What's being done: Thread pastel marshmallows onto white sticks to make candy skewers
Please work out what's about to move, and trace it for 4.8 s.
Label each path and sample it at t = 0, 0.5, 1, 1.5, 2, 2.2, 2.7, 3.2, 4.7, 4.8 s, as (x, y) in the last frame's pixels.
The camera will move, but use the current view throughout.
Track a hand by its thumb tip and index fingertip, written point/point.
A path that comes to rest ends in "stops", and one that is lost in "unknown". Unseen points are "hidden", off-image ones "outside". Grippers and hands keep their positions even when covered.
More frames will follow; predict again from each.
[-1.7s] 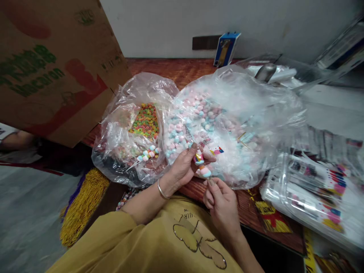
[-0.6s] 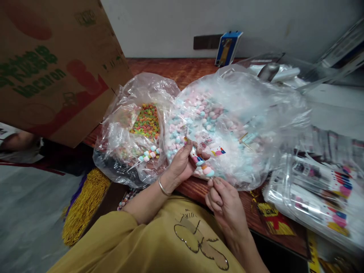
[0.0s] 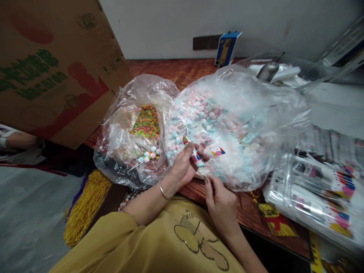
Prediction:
marshmallow skewer with blue and pink pieces: (197, 159) (195, 157) (198, 160) (201, 154) (207, 150) (207, 150) (206, 147) (203, 150) (206, 162) (206, 164)
clear printed candy wrapper: (193, 152) (194, 153) (195, 154) (200, 151) (206, 146) (206, 146) (205, 144) (202, 148) (206, 161) (206, 162)
left hand: (197, 141)/(198, 148) (193, 137)/(196, 136) (207, 148)/(205, 151) (214, 163)/(219, 167) (214, 161)/(214, 157) (215, 163)/(209, 164) (213, 164)/(211, 161) (213, 164)/(210, 162) (203, 176)/(202, 174) (202, 177)/(201, 175)
right hand: (205, 180)/(203, 175) (209, 181)/(204, 184) (204, 178)/(200, 178) (208, 176)/(202, 174) (212, 175)/(207, 175) (210, 175)/(205, 176) (213, 178)/(210, 169) (209, 175)/(203, 174) (245, 213)/(239, 208) (243, 211)/(237, 207)

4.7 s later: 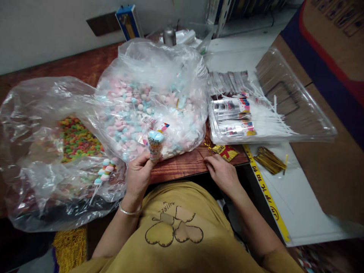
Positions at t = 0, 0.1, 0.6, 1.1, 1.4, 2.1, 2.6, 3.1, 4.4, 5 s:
marshmallow skewer with blue and pink pieces: (155, 144) (156, 145) (157, 143) (158, 142) (160, 140) (159, 139) (176, 148) (173, 145) (158, 154) (147, 153)
clear printed candy wrapper: (155, 143) (156, 144) (157, 142) (157, 140) (160, 139) (159, 137) (178, 146) (175, 144) (160, 152) (145, 150)
gold twist tie: hidden hidden hidden hidden (203, 153) (200, 148) (164, 153) (166, 152) (152, 159) (149, 166)
left hand: (158, 157)/(159, 156) (158, 158)/(159, 157) (158, 157)/(160, 156) (160, 156)/(161, 155) (162, 154)/(163, 155) (160, 154)/(162, 156) (165, 156)/(170, 156) (162, 155)/(167, 149) (147, 164)/(156, 165) (145, 160)/(158, 155)
right hand: (208, 163)/(204, 162) (207, 162)/(203, 162) (205, 155)/(200, 155) (202, 154)/(200, 156) (203, 156)/(201, 157) (203, 153)/(200, 156) (166, 158)/(167, 160) (169, 155)/(171, 158) (168, 150)/(168, 153) (152, 161)/(155, 168)

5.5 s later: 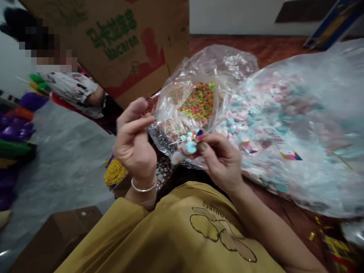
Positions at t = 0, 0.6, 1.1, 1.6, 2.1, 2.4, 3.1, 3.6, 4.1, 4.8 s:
clear printed candy wrapper: (284, 155) (284, 155) (285, 150) (302, 163) (280, 157) (282, 158) (284, 158) (274, 154) (283, 154) (268, 151)
left hand: (143, 124)/(155, 120) (218, 132)/(225, 130) (277, 156)/(274, 157) (294, 154)/(288, 155) (300, 157)/(279, 159) (299, 153)/(270, 156) (294, 151)/(270, 158) (275, 143)/(260, 154) (279, 145)/(262, 152) (271, 152)/(261, 155)
right hand: (200, 145)/(196, 143) (218, 171)/(215, 175) (301, 152)/(299, 155) (317, 171)/(316, 174) (297, 169)/(287, 172) (300, 168)/(292, 183) (312, 168)/(306, 190) (319, 175)/(316, 173) (306, 170)/(310, 164) (280, 162)/(289, 159)

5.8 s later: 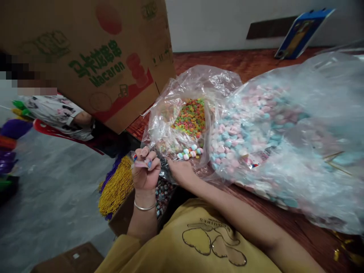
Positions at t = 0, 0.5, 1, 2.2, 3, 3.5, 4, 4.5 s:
clear printed candy wrapper: (141, 159) (162, 151) (181, 146) (218, 151) (239, 149) (254, 157) (261, 158) (261, 158)
marshmallow skewer with pink and white pieces: (192, 154) (202, 156) (221, 159) (241, 173) (243, 168) (253, 174) stops
left hand: (142, 155)/(139, 157) (160, 144)/(157, 150) (180, 141)/(177, 145) (219, 147)/(210, 150) (249, 140)/(240, 138) (271, 143)/(252, 148) (273, 143)/(262, 150) (268, 142)/(262, 150)
right hand: (172, 167)/(170, 168) (202, 172)/(204, 177) (246, 186)/(237, 186) (277, 209)/(267, 203) (267, 204)/(249, 203) (274, 207)/(265, 194) (273, 205)/(259, 196) (272, 197)/(255, 196)

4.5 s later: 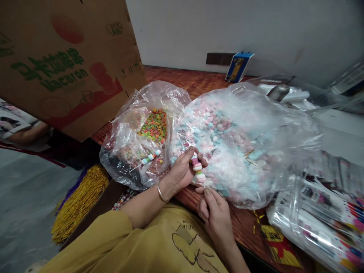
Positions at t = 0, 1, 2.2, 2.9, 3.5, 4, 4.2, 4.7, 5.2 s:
clear printed candy wrapper: (194, 158) (194, 156) (198, 158) (195, 156) (197, 158) (197, 159) (196, 157) (193, 159) (202, 159)
marshmallow skewer with pink and white pieces: (198, 170) (200, 170) (203, 169) (202, 171) (201, 171) (201, 168) (200, 166) (199, 169) (206, 167)
left hand: (196, 145)/(197, 152) (197, 147)/(200, 157) (201, 151)/(203, 149) (198, 147)/(198, 156) (200, 149)/(202, 156) (202, 150)/(201, 158) (201, 150)/(200, 156) (199, 144)/(197, 146) (204, 153)/(208, 156)
right hand: (204, 189)/(196, 190) (202, 187)/(201, 187) (208, 183)/(202, 184) (208, 188)/(203, 186) (208, 187)/(199, 191) (207, 186)/(202, 181) (208, 190)/(201, 188) (208, 194)/(202, 189) (212, 190)/(203, 191)

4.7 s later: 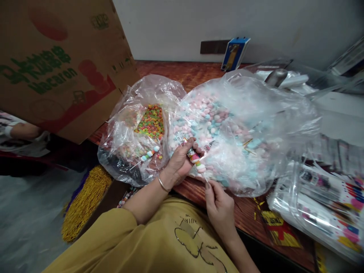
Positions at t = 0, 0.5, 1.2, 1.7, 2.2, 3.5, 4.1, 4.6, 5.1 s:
clear printed candy wrapper: (191, 152) (200, 151) (206, 146) (208, 145) (198, 144) (201, 150) (203, 148) (204, 145) (206, 159)
marshmallow skewer with pink and white pieces: (197, 162) (204, 159) (209, 158) (211, 157) (204, 162) (205, 163) (209, 160) (205, 160) (206, 171)
left hand: (196, 137)/(194, 140) (201, 145)/(206, 148) (201, 156)/(204, 156) (205, 158)/(203, 157) (202, 133)/(203, 139) (210, 140)/(212, 143) (215, 148)/(216, 152) (217, 146)/(213, 147) (218, 159)/(214, 160)
right hand: (208, 185)/(202, 181) (211, 181)/(203, 184) (213, 185)/(207, 182) (215, 184)/(208, 181) (210, 182)/(202, 186) (211, 175)/(204, 184) (212, 175)/(212, 170) (216, 174)/(213, 172) (212, 180)/(209, 178)

